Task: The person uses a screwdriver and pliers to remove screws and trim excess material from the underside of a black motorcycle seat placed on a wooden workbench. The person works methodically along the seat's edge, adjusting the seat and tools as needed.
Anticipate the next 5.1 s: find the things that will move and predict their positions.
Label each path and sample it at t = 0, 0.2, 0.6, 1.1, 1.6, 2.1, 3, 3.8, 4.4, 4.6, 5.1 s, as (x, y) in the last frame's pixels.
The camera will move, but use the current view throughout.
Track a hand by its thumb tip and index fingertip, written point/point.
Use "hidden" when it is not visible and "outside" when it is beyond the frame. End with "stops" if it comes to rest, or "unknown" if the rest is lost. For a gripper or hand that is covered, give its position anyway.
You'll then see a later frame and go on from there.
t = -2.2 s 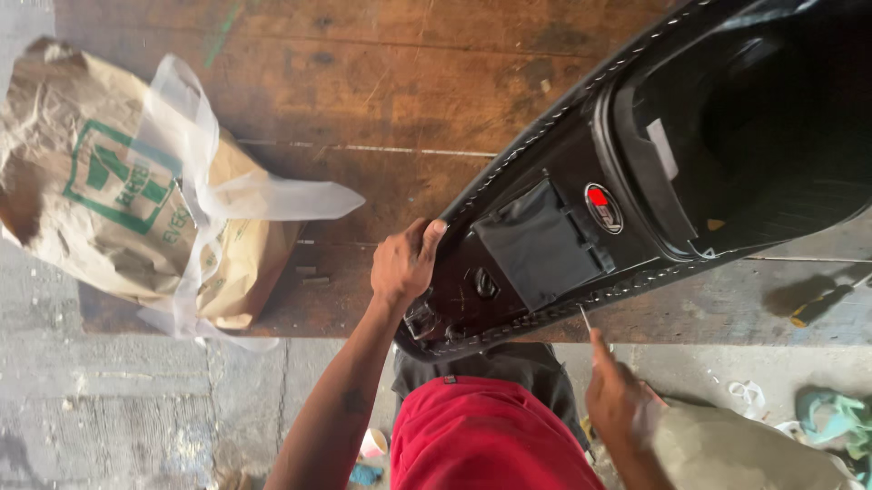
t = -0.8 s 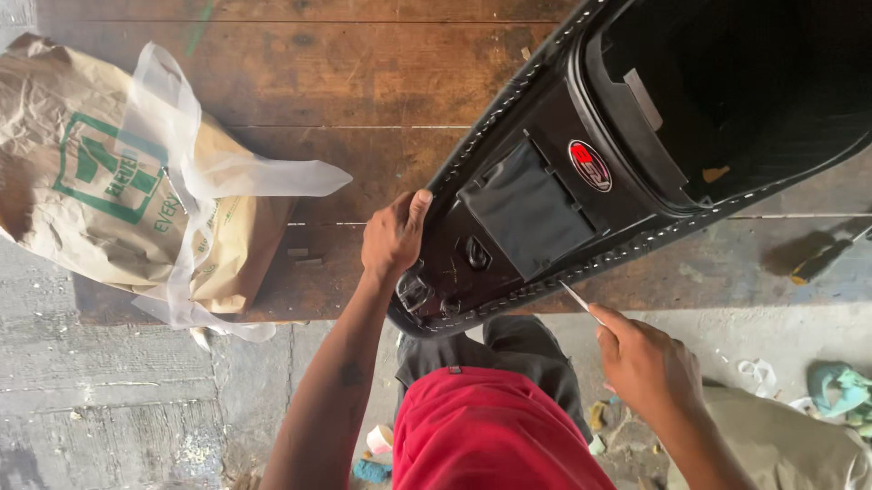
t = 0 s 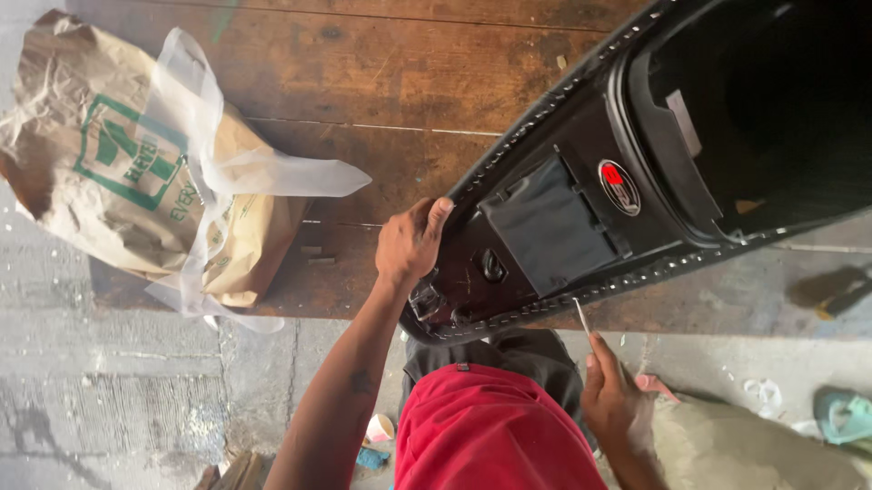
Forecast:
thin metal blade tool: (589, 331) (593, 330) (597, 323) (583, 332) (575, 324) (575, 332) (565, 331) (557, 335) (549, 334) (545, 333) (534, 339)
right hand: (592, 355)/(598, 331) (608, 362)/(605, 334) (609, 345)/(603, 325) (589, 360)/(591, 332) (591, 354)/(584, 327) (586, 358)/(584, 329) (577, 357)/(571, 331) (569, 362)/(565, 333) (555, 365)/(555, 336) (554, 356)/(551, 331) (538, 359)/(537, 331)

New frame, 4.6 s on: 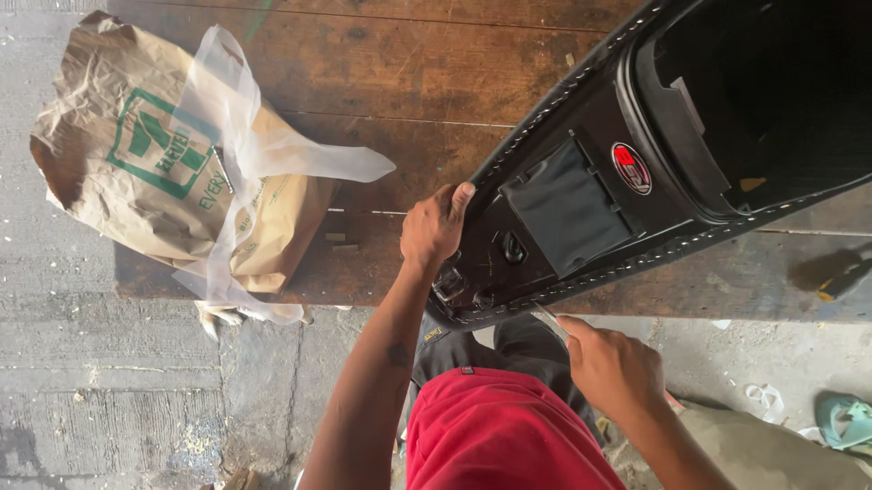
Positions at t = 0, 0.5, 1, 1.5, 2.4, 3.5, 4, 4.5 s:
black motorcycle seat: (664, 147) (659, 151) (658, 149) (656, 150) (655, 151) (648, 159) (646, 161) (644, 148)
thin metal blade tool: (560, 323) (549, 328) (556, 317) (543, 328) (535, 335) (520, 335) (510, 343) (628, 415)
left hand: (470, 185)/(461, 194) (470, 185)/(462, 197) (471, 185)/(464, 199) (471, 184)/(461, 192) (473, 185)/(462, 198) (479, 185)/(467, 202) (477, 187)/(465, 202) (504, 137)/(498, 139)
right hand: (570, 344)/(565, 321) (554, 347)/(552, 320) (571, 335)/(560, 316) (551, 355)/(550, 326) (549, 366)/(541, 332) (533, 352)/(524, 329) (521, 368)/(518, 341) (610, 427)/(621, 416)

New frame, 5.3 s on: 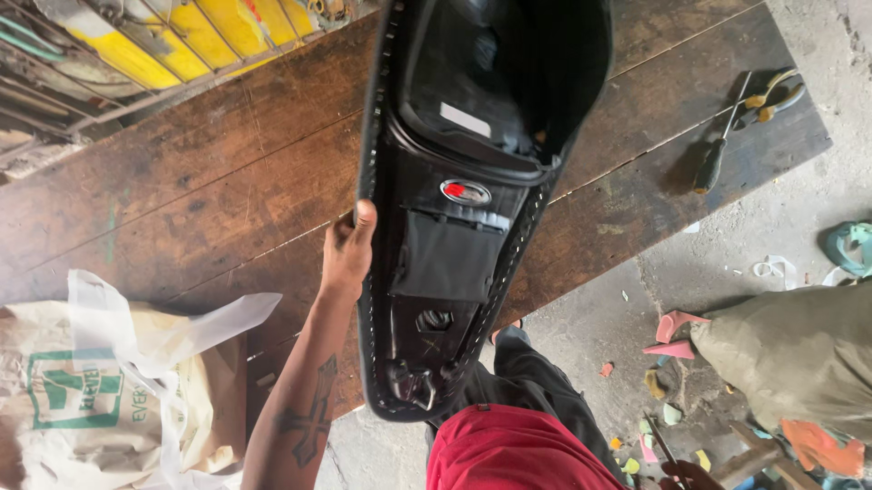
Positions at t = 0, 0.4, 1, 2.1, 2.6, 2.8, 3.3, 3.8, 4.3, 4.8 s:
black motorcycle seat: (470, 166) (445, 151) (451, 151) (450, 154) (453, 157) (450, 155) (451, 155) (448, 154) (449, 158) (467, 150)
thin metal blade tool: (666, 452) (606, 397) (540, 357) (539, 373) (543, 375) (538, 374) (537, 364) (539, 375) (530, 381) (587, 384)
left hand: (366, 203)/(362, 241) (356, 210)/(361, 206) (390, 264)/(397, 267) (385, 264)/(393, 264) (390, 265)/(397, 267) (385, 265)/(392, 266) (387, 263)/(394, 265) (384, 263)/(393, 270) (385, 265)/(394, 267) (415, 268)/(427, 275)
right hand: (645, 455)/(649, 433) (614, 415)/(612, 390) (559, 376)/(546, 353) (560, 393)/(546, 366) (561, 396)/(551, 370) (552, 393)/(542, 370) (560, 384)/(547, 364) (557, 392)/(547, 368) (543, 402)/(535, 373) (585, 402)/(583, 370)

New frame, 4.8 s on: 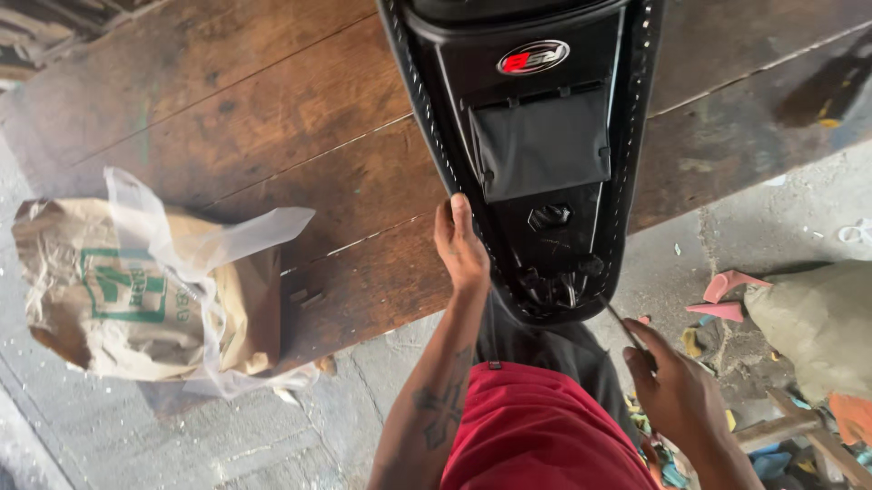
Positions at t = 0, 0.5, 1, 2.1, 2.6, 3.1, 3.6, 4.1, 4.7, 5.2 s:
black motorcycle seat: (531, 57) (524, 64) (517, 67) (514, 66) (517, 70) (512, 66) (511, 67) (505, 63) stops
thin metal blade tool: (631, 336) (626, 320) (612, 318) (602, 325) (591, 323) (585, 322) (589, 330) (567, 330) (567, 337) (556, 333)
left hand: (457, 196)/(469, 205) (582, 168)/(578, 135) (582, 167)/(576, 134) (575, 166)/(570, 134) (578, 169)/(575, 136) (574, 168)/(570, 136) (575, 174)/(570, 142) stops
right hand: (626, 354)/(629, 322) (635, 343)/(629, 316) (616, 338)/(612, 312) (617, 349)/(612, 327) (606, 352)/(600, 327) (597, 353)/(595, 326) (597, 355)/(593, 330) (571, 367)/(572, 329) (576, 368)/(572, 337) (558, 361)/(556, 327)

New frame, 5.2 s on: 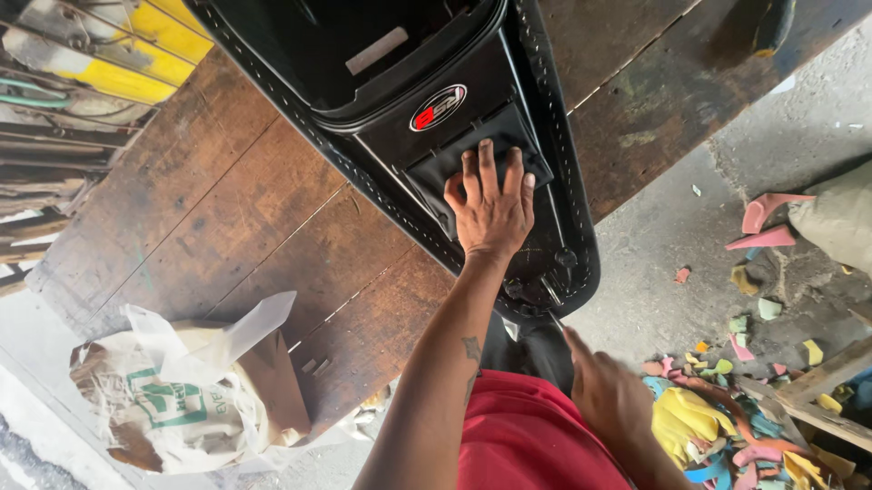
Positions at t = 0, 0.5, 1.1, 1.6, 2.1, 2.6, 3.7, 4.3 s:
black motorcycle seat: (429, 95) (429, 93) (427, 93) (429, 92) (429, 89) (432, 96) (418, 85) (415, 66)
thin metal blade tool: (564, 331) (568, 335) (563, 346) (551, 343) (551, 342) (547, 341) (532, 342) hidden
right hand: (573, 359)/(563, 324) (575, 355)/(568, 326) (568, 371)/(567, 340) (552, 363)/(552, 330) (559, 368)/(555, 336) (553, 369)/(553, 339) (527, 360)/(534, 335) (674, 395)/(681, 387)

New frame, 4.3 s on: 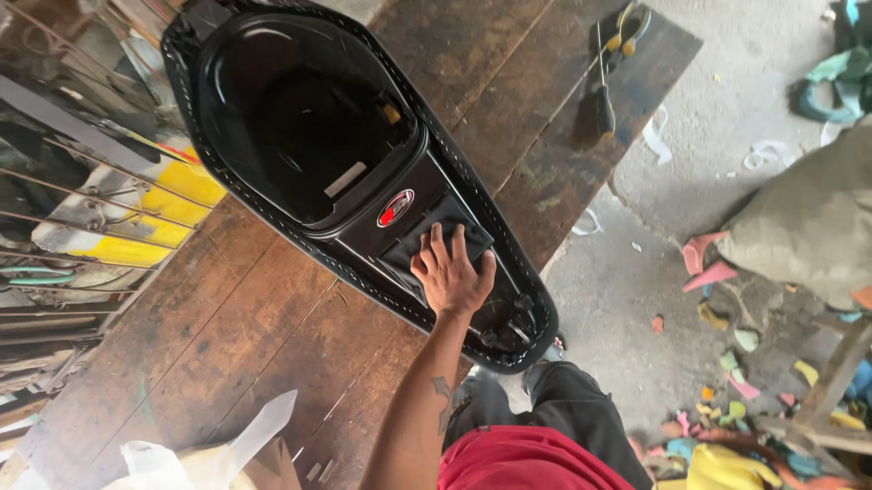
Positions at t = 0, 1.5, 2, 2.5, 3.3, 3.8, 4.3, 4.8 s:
black motorcycle seat: (375, 188) (405, 177) (405, 177) (396, 182) (404, 164) stops
thin metal blade tool: hidden (258, 356) (274, 344) stops
yellow and black pliers: (625, 31) (625, 31) (625, 31) (625, 31) (635, 30) (646, 108) (659, 194) (673, 288)
left hand: (487, 253)/(456, 225) (313, 327)/(260, 346) (430, 304)/(414, 311) (444, 296)/(455, 311) (524, 436)/(526, 435) (486, 401)/(491, 396) (474, 381)/(488, 374) (509, 372)/(515, 360)

